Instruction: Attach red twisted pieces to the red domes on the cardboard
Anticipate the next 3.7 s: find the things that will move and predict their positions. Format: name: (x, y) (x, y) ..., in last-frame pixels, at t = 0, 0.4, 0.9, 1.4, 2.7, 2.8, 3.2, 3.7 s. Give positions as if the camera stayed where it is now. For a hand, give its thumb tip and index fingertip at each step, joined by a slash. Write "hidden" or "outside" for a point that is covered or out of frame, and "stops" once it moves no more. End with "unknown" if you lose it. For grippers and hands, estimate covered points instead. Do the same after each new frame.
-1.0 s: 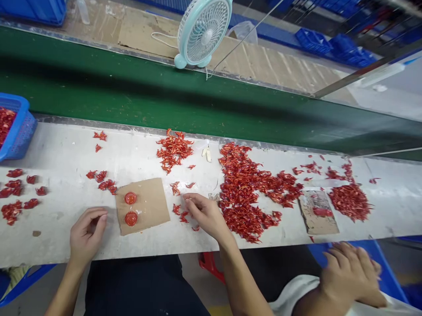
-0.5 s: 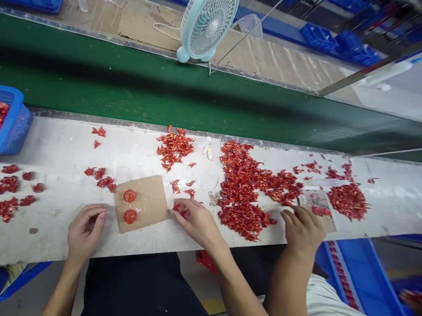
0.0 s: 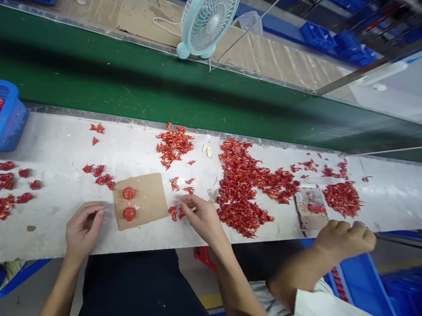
right hand: (182, 203)/(180, 205) (174, 189)/(171, 180) (178, 190)/(176, 194) (180, 189)/(174, 185) (193, 195)/(192, 194) (191, 197)/(189, 197) (192, 200)/(191, 202) (203, 204)/(201, 205)

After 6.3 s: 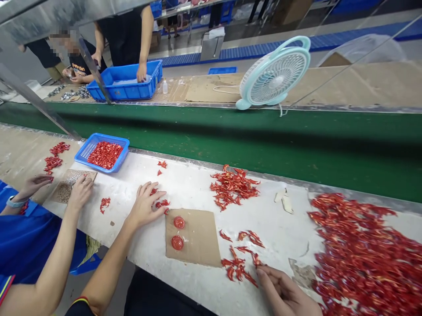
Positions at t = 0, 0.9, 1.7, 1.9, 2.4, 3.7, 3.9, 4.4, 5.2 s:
small red plastic body piece: hidden hidden (160, 225) (160, 224) (164, 223) (164, 220) (164, 224) (175, 233) (181, 235)
red twisted piece: hidden hidden hidden hidden hidden (182, 220) (184, 224) (179, 230) (185, 232)
left hand: (163, 207)/(166, 194) (163, 204)/(164, 202) (163, 229)/(162, 224) (160, 227)/(162, 220) (163, 226)/(165, 218) (163, 227)/(165, 219) (162, 227)/(165, 219) (173, 236)/(174, 226) (178, 241)/(179, 231)
right hand: (258, 272)/(256, 271) (254, 273)/(254, 272) (257, 275)/(259, 275) (260, 278)/(266, 285) (261, 271)/(264, 275) (180, 219)/(184, 226) (183, 220)/(187, 227) (180, 227)/(181, 232) (184, 236)/(186, 233)

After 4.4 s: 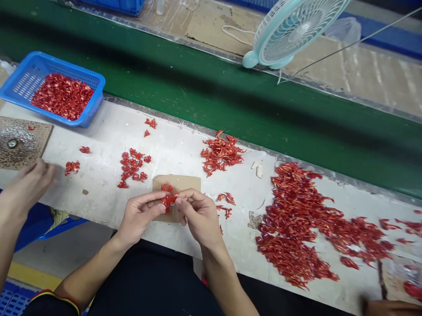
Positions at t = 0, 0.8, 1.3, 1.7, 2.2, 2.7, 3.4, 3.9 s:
small red plastic body piece: (167, 202) (177, 205) (225, 221) (261, 256) hidden hidden hidden hidden
red twisted piece: (173, 199) (181, 201) (229, 223) (267, 261) hidden hidden hidden hidden
small red plastic body piece: hidden hidden hidden (124, 180) (123, 184) (154, 204) (149, 197) (151, 197)
red twisted piece: hidden hidden hidden hidden hidden (215, 223) (177, 188) (171, 188)
left hand: (164, 206)/(165, 194) (173, 211)/(175, 201) (134, 188)/(131, 176) (126, 185)/(122, 181) (129, 188)/(123, 178) (155, 207)/(153, 199) (147, 203)/(148, 190) (149, 203)/(149, 192)
right hand: (176, 197)/(175, 201) (180, 206)/(183, 202) (227, 226)/(236, 227) (264, 260)/(275, 268) (282, 262)/(292, 270) (222, 229)/(218, 226) (177, 189)/(174, 194) (171, 189)/(171, 193)

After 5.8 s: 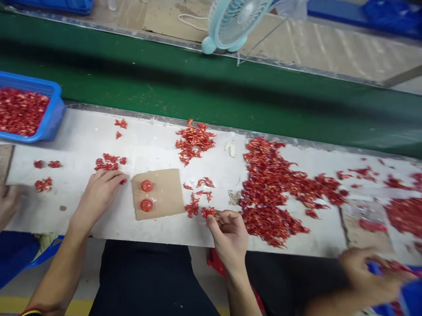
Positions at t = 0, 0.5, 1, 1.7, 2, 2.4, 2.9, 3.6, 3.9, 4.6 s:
small red plastic body piece: (206, 212) (260, 238) hidden hidden hidden hidden hidden hidden hidden hidden
red twisted piece: (212, 212) (265, 242) hidden hidden hidden hidden hidden hidden hidden hidden
small red plastic body piece: hidden (124, 174) (121, 189) (135, 200) (133, 196) (130, 199) (129, 199) (137, 201) (139, 200) (164, 201)
red twisted piece: hidden hidden hidden (196, 212) (191, 210) (151, 187) (147, 186) (141, 198) (143, 197) (169, 197)
left hand: (119, 183)/(127, 177) (124, 180)/(127, 171) (124, 192)/(120, 184) (131, 203)/(134, 191) (127, 200)/(130, 193) (127, 205)/(129, 195) (127, 205)/(129, 195) (136, 207)/(136, 195) (138, 207)/(137, 194) (146, 193)/(148, 182)
right hand: (209, 215)/(220, 217) (258, 239)/(270, 248) (260, 231)/(268, 237) (201, 218)/(195, 214) (190, 212)/(190, 217) (149, 189)/(152, 192) (144, 187)/(149, 191) (141, 196)/(144, 200) (144, 198)/(144, 200) (169, 200)/(181, 200)

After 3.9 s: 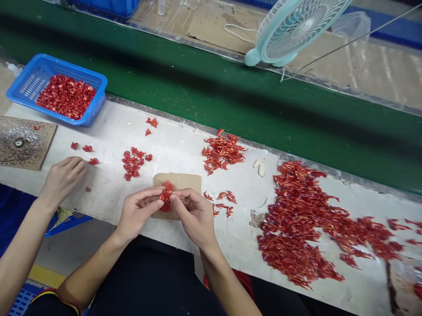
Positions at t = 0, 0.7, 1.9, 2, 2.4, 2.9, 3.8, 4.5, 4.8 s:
small red plastic body piece: (166, 196) (190, 202) (287, 270) hidden hidden hidden hidden hidden hidden
red twisted piece: (169, 194) (196, 200) (294, 274) hidden hidden hidden hidden hidden hidden
small red plastic body piece: hidden hidden (158, 156) (159, 161) (161, 180) (160, 189) (154, 192) (161, 193) (164, 194)
red twisted piece: hidden hidden hidden hidden (229, 204) (224, 205) (170, 186) (171, 194) (169, 191)
left hand: (163, 202)/(163, 190) (173, 191)/(176, 180) (159, 160)/(160, 152) unknown
right hand: (172, 195)/(170, 197) (196, 203)/(208, 205) (287, 272)/(299, 283) (289, 274)/(300, 283) (268, 235)/(269, 235) (234, 209)/(232, 213) (171, 187)/(171, 191) (174, 190)/(174, 198) (171, 191)/(171, 196)

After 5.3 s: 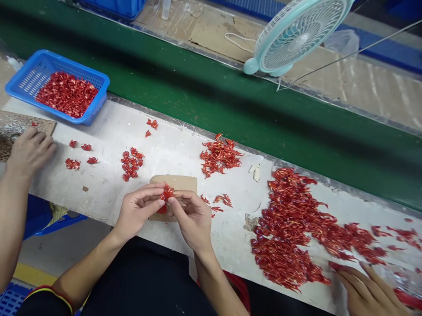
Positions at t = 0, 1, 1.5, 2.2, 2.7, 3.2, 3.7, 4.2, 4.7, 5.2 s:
small red plastic body piece: (166, 194) (229, 228) (283, 278) hidden hidden hidden hidden hidden hidden hidden
red twisted piece: (170, 191) (237, 230) (290, 283) hidden hidden hidden hidden hidden hidden hidden
small red plastic body piece: (92, 161) hidden hidden (148, 195) (152, 196) stops
red twisted piece: hidden hidden hidden hidden hidden (219, 208) (173, 186) (164, 186) (167, 186) (167, 188)
right hand: (170, 197)/(171, 196) (234, 234)/(247, 240) (288, 282)/(302, 296) (244, 219)/(241, 215) (231, 212)/(220, 207) (222, 207)/(219, 212) (174, 186)/(173, 190) (164, 185)/(163, 189) (167, 186)/(166, 189) (167, 188)/(166, 189)

